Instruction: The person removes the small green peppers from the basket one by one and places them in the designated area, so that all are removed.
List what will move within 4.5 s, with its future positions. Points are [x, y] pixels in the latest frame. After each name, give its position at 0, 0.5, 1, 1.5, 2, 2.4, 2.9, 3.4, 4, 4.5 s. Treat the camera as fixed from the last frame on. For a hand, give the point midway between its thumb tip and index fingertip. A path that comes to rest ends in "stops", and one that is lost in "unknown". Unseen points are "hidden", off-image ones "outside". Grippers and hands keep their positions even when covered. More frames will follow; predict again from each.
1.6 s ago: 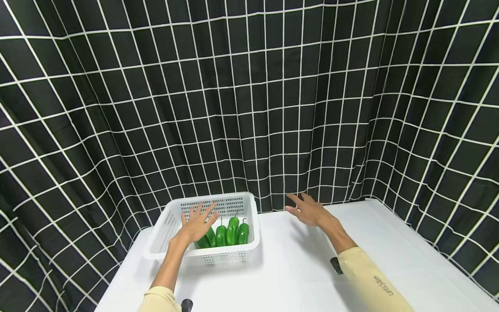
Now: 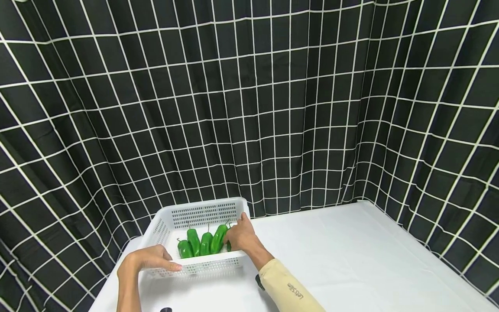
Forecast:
small green pepper: [228, 245] [223, 228] [226, 212] [258, 198] [272, 219] [276, 236] stops
right hand: [234, 249] [229, 239] [228, 221] [259, 204] [275, 219] [277, 232] stops

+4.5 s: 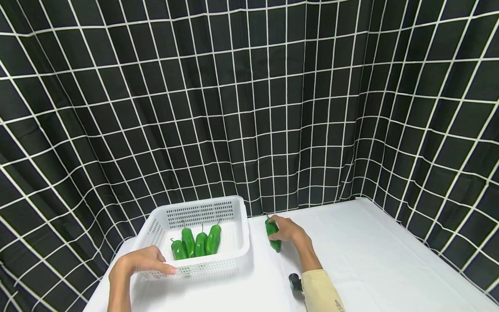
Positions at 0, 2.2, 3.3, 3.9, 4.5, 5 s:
small green pepper: [214, 239] [212, 237] [209, 228] [245, 192] [268, 191] [284, 203]
right hand: [275, 229] [218, 256] [218, 221] [261, 199] [283, 195] [299, 210]

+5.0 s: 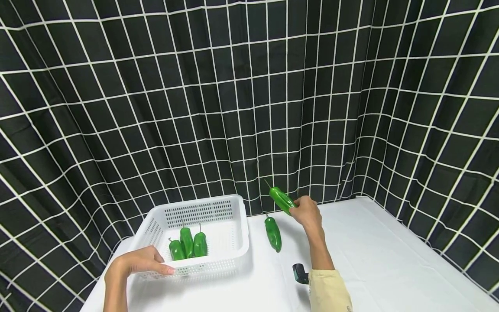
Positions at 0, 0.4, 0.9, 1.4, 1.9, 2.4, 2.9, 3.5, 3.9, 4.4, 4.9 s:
small green pepper: [284, 202] [289, 216] [286, 228] stops
right hand: [299, 209] [302, 225] [298, 233] [296, 237] [295, 236] [295, 236] [294, 229] [283, 210] [259, 209] [222, 207] [206, 232]

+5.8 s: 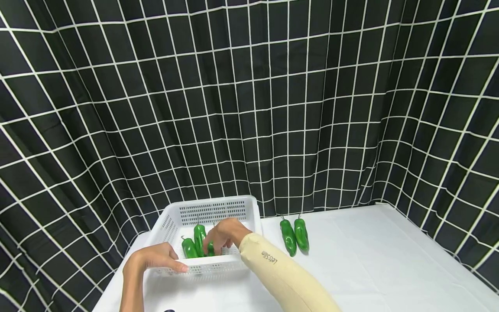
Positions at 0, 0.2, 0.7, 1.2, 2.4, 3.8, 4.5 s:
small green pepper: [211, 249] [213, 248] [222, 246] [221, 225] [303, 202] [312, 232] [313, 233]
right hand: [217, 257] [217, 257] [223, 253] [219, 231] [303, 198] [315, 228] [316, 229]

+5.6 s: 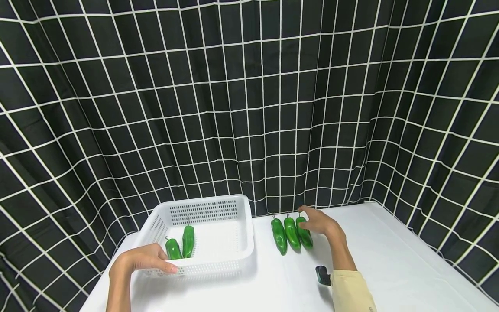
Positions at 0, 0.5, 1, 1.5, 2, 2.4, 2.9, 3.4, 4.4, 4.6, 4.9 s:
small green pepper: [188, 241] [188, 241] [188, 241] [187, 243] [187, 241] [188, 240] [200, 234] [200, 219] [298, 195] [308, 203] [318, 216]
right hand: [302, 218] [253, 208] [210, 223] [194, 243] [198, 254] [205, 248] [210, 241] [217, 221] [307, 201] [319, 206] [330, 218]

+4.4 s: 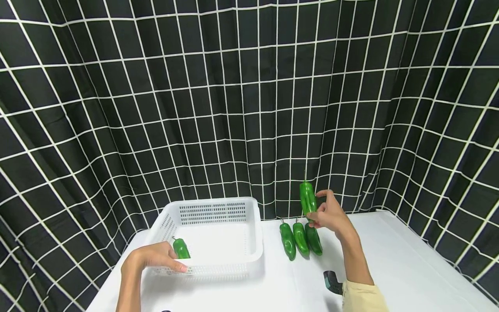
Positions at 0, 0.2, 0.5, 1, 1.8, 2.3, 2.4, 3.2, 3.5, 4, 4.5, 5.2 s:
small green pepper: [309, 200] [319, 209] [329, 222] [326, 236] stops
right hand: [317, 207] [330, 212] [340, 224] [340, 240] [338, 241] [338, 239] [338, 239] [338, 234] [327, 222] [252, 199] [193, 236] [197, 262]

